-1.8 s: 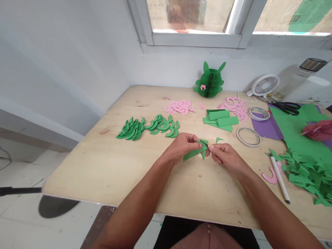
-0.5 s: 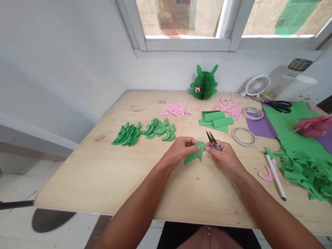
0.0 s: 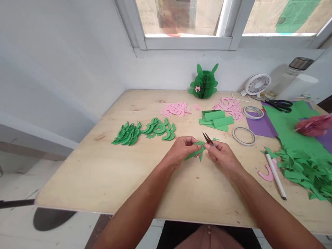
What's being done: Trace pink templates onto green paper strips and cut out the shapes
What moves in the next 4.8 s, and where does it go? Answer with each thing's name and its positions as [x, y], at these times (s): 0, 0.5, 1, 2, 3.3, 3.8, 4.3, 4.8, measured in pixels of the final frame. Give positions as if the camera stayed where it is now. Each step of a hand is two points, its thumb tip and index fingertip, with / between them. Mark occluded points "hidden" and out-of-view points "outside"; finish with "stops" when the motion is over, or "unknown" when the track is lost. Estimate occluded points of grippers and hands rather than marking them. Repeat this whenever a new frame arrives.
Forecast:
green paper strip with traced curves: [198, 149] [194, 148] [195, 148] [195, 148] [201, 143] [201, 142] [200, 137] [198, 140]
small thread snips: [211, 142] [205, 146] [206, 147] [206, 147] [219, 139] [218, 139] [222, 139] [219, 140]
right hand: [204, 144]/[207, 152] [204, 143]/[202, 157] [204, 144]/[203, 159] [204, 144]/[204, 158] [207, 142]/[210, 146] [207, 143]/[210, 147] [211, 140]/[215, 145] [208, 142]/[211, 146]

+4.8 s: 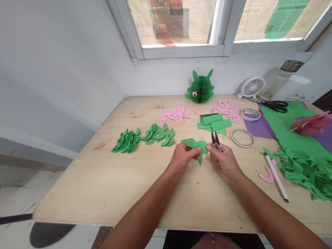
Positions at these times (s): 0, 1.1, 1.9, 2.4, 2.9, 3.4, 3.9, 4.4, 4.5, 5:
green paper strip with traced curves: [196, 145] [193, 139] [187, 137] stops
small thread snips: [217, 144] [216, 148] [205, 155] stops
left hand: [205, 149]/[202, 152] [199, 144]/[196, 145] [195, 141]/[192, 142] [194, 141]/[192, 144] [195, 141]/[190, 145] stops
right hand: [206, 146]/[209, 149] [214, 140]/[207, 148] [203, 146]/[199, 159] stops

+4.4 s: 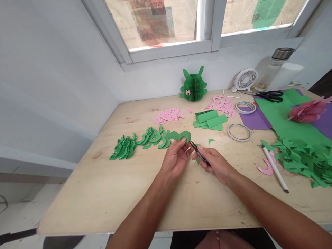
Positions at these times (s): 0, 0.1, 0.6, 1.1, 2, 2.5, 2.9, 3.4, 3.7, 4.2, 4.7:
left hand: [187, 140]/[183, 144] [187, 140]/[183, 144] [188, 140]/[182, 145] [188, 141]/[183, 145] [191, 141]/[188, 145] [190, 141]/[190, 143] [190, 142]/[189, 144] [190, 142]/[190, 144] [190, 141]/[189, 144] stops

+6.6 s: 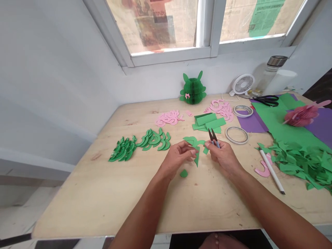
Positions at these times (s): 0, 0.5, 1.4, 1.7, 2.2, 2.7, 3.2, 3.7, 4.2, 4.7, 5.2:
green paper strip with traced curves: [196, 142] [194, 148] [196, 153] [201, 145] [191, 143] [191, 141] [191, 139] [187, 138] stops
small thread snips: [214, 140] [211, 142] [213, 141] [221, 138] [211, 143] [209, 145] [205, 147] [199, 151] stops
left hand: [199, 152]/[195, 151] [196, 150]/[190, 152] [199, 153]/[196, 154] [199, 151]/[196, 148] [187, 142]/[179, 145] [195, 147]/[191, 148] [195, 148]/[191, 150] [191, 145]/[187, 147] stops
right hand: [203, 143]/[207, 146] [201, 144]/[202, 149] [201, 144]/[205, 148] [209, 138]/[213, 142] [200, 147]/[203, 149] [198, 148]/[200, 150] [194, 151]/[199, 153] [197, 145]/[195, 159] [196, 147]/[195, 160] stops

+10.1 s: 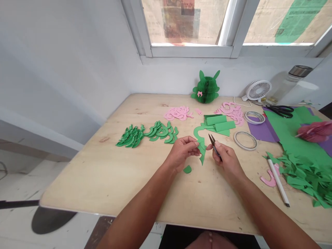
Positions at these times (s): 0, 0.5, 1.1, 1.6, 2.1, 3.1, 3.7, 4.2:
green paper strip with traced curves: [200, 139] [205, 147] [208, 142] [202, 134] stops
small thread snips: [215, 147] [217, 146] [218, 144] [213, 149] [207, 151] stops
left hand: [202, 144]/[197, 145] [204, 148]/[200, 150] [207, 153]/[202, 153] [202, 144]/[196, 146] stops
right hand: [214, 142]/[207, 150] [206, 149]/[209, 154] [208, 146]/[210, 149] [212, 142]/[206, 151] [206, 145]/[202, 158] stops

